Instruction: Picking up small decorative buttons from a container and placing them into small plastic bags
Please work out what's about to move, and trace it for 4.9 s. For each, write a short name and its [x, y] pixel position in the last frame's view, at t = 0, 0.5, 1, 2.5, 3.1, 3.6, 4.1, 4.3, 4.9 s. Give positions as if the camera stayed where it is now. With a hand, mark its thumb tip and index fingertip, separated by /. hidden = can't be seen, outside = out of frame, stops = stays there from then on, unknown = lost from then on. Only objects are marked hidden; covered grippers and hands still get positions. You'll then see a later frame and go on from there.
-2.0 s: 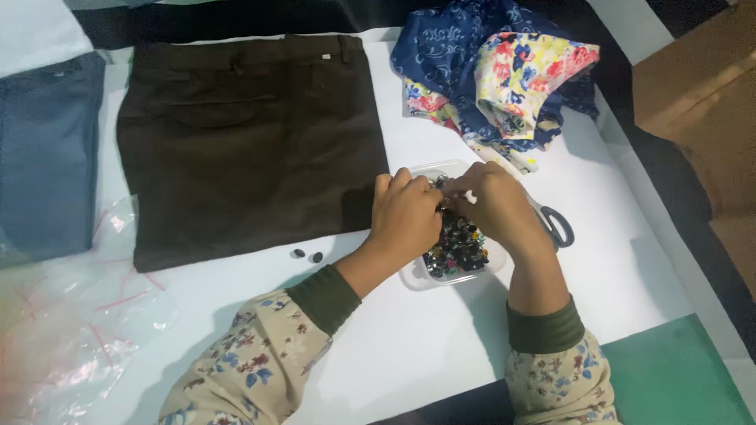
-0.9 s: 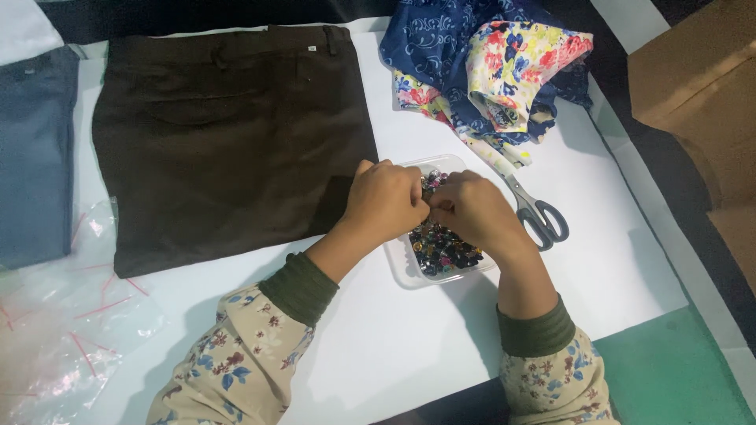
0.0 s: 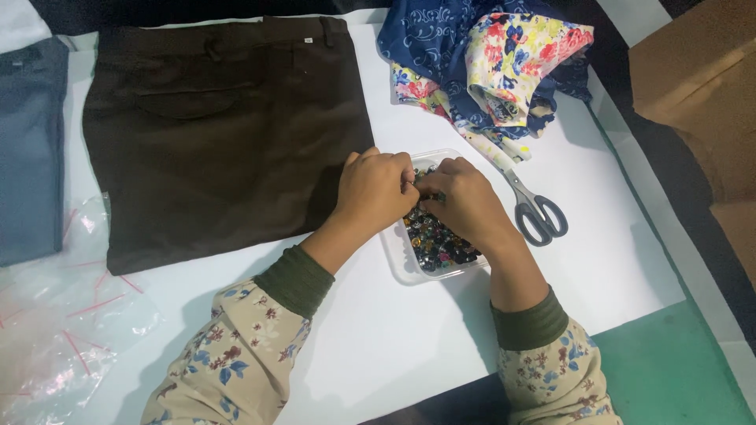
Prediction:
left hand: [405, 186]/[407, 184] [402, 185]/[406, 185] [392, 190]/[395, 181] [318, 276]/[323, 273] [428, 214]/[423, 213] [421, 221]/[424, 216] [429, 216]/[428, 217] [435, 201]/[426, 206] [356, 234]/[357, 224]
right hand: [427, 204]/[417, 187] [421, 212]/[419, 201] [412, 194]/[417, 184] [336, 238]/[328, 227] [439, 212]/[431, 202] [443, 209]/[440, 199] [451, 189]/[451, 182] [446, 186]/[449, 179] [391, 214]/[392, 208]

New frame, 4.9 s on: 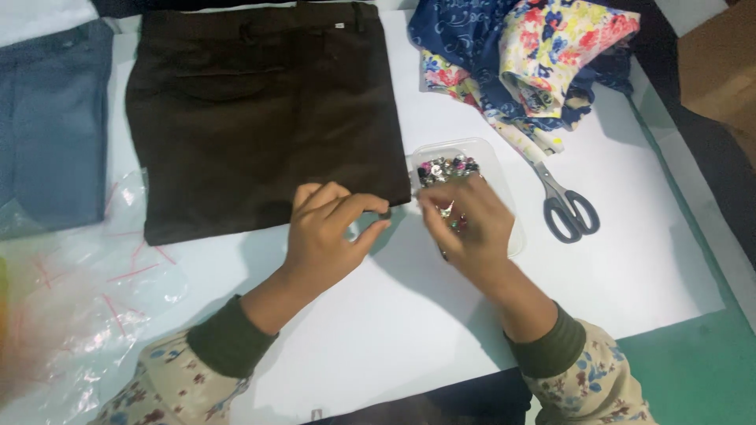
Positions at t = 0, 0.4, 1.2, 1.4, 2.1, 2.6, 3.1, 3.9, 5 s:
left hand: [383, 219]/[384, 209] [310, 254]/[305, 239] [309, 253]/[307, 242] [331, 250]/[339, 247] [429, 180]/[429, 178] [444, 186]/[445, 187] [440, 197]/[449, 190] [456, 242]/[456, 228] [446, 232]/[447, 232]
right hand: [419, 200]/[420, 195] [347, 251]/[343, 249] [325, 253]/[329, 250] [347, 235]/[350, 233] [468, 167]/[461, 155] [460, 193]/[456, 184] [464, 216]/[460, 194] [471, 255]/[467, 218] [460, 254]/[470, 241]

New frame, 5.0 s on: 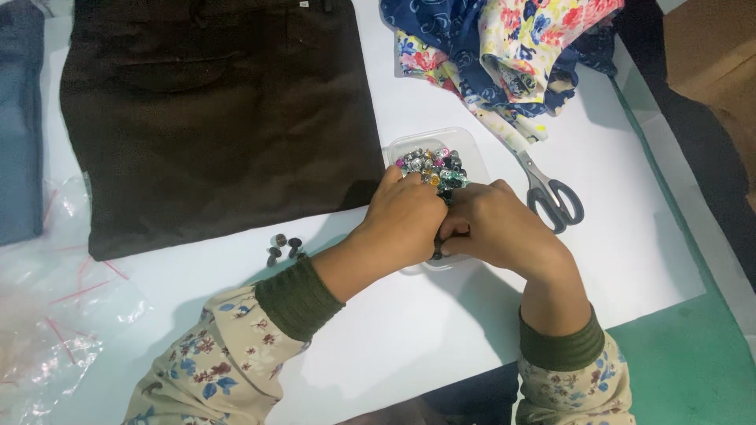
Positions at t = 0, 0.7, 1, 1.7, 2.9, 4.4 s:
left hand: [425, 230]/[426, 230] [434, 240]/[428, 226] [433, 239]/[432, 227] [452, 212]/[443, 209] [262, 272]/[262, 271] [274, 276]/[270, 248]
right hand: [440, 253]/[451, 238] [443, 251]/[456, 240] [449, 251]/[455, 241] [466, 219]/[463, 209] [301, 269]/[302, 266] [294, 254]/[288, 247]

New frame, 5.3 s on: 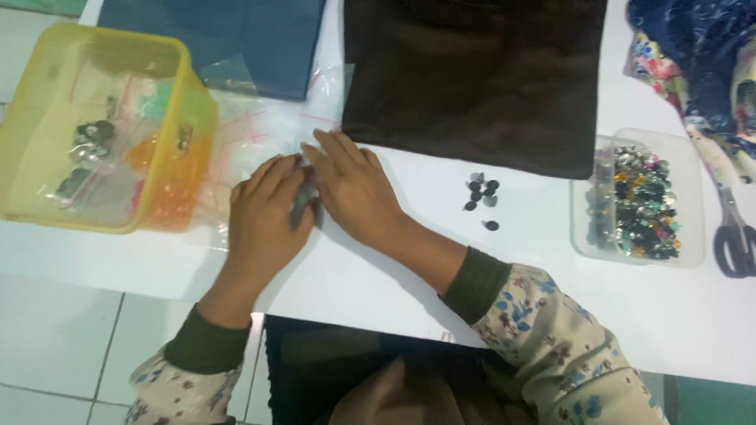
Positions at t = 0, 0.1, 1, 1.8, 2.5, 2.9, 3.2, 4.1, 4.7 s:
small clear zip bag: hidden hidden [302, 180] [473, 132] [474, 156] [470, 158] [470, 157] [437, 176] [440, 171]
left hand: [308, 207]/[305, 173] [305, 203]/[307, 172] [305, 170]/[300, 165] [470, 119]/[479, 116] [481, 181]/[486, 131] [478, 182]/[487, 140] [487, 174]/[495, 138] [457, 204]/[450, 163] [455, 198]/[441, 154]
right hand: [323, 177]/[309, 150] [317, 171]/[308, 155] [305, 178]/[305, 169] [484, 124]/[496, 98] [496, 153]/[494, 151] [487, 160]/[488, 150] [488, 161]/[485, 163] [495, 220]/[492, 218] [487, 191]/[482, 186]

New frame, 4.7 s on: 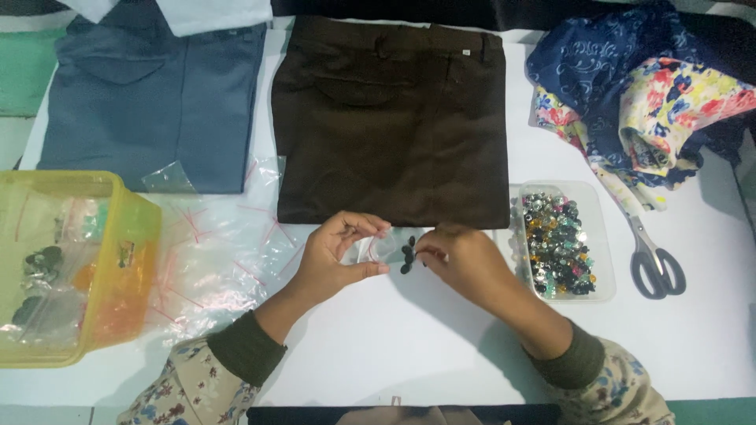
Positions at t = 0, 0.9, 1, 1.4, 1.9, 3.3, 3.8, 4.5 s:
left hand: [391, 271]/[373, 232] [402, 279]/[387, 240] [399, 277]/[385, 240] [403, 280]/[388, 241] [403, 281]/[389, 240] [396, 278]/[382, 237] stops
right hand: [425, 253]/[420, 249] [424, 240]/[427, 231] [437, 248]/[437, 239] [441, 256]/[437, 251] [416, 237]/[412, 227] [418, 242]/[411, 235] [393, 255]/[390, 242] [415, 242]/[414, 235]

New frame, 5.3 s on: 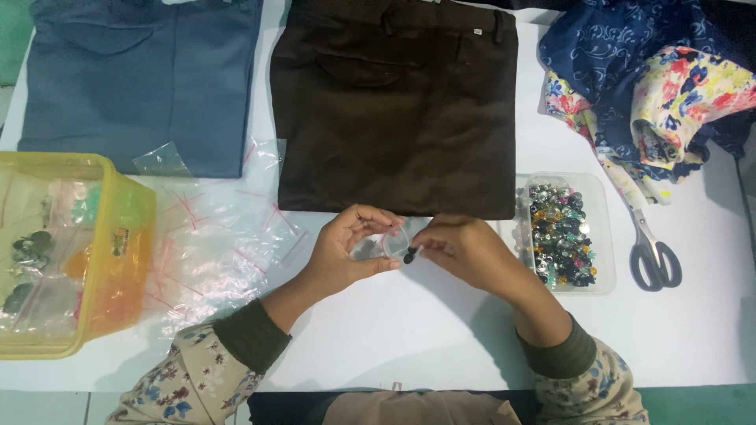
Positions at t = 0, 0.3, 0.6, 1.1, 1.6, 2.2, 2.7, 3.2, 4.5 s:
small clear zip bag: [386, 242] [388, 243] [387, 243] [388, 242] [385, 240] [389, 253] [371, 267] [239, 312] outside
left hand: [403, 268]/[390, 224] [405, 268]/[390, 225] [405, 268]/[391, 225] [407, 266]/[393, 225] [403, 263]/[388, 224] [395, 245]/[401, 232] [365, 244]/[381, 236] [226, 287]/[230, 269] outside
right hand: [426, 254]/[416, 246] [418, 252]/[412, 245] [424, 238]/[418, 233] [430, 226]/[428, 218] [419, 234]/[419, 225] [406, 252]/[406, 246] [370, 249]/[373, 242] [227, 288]/[229, 284] [43, 191]/[16, 193]

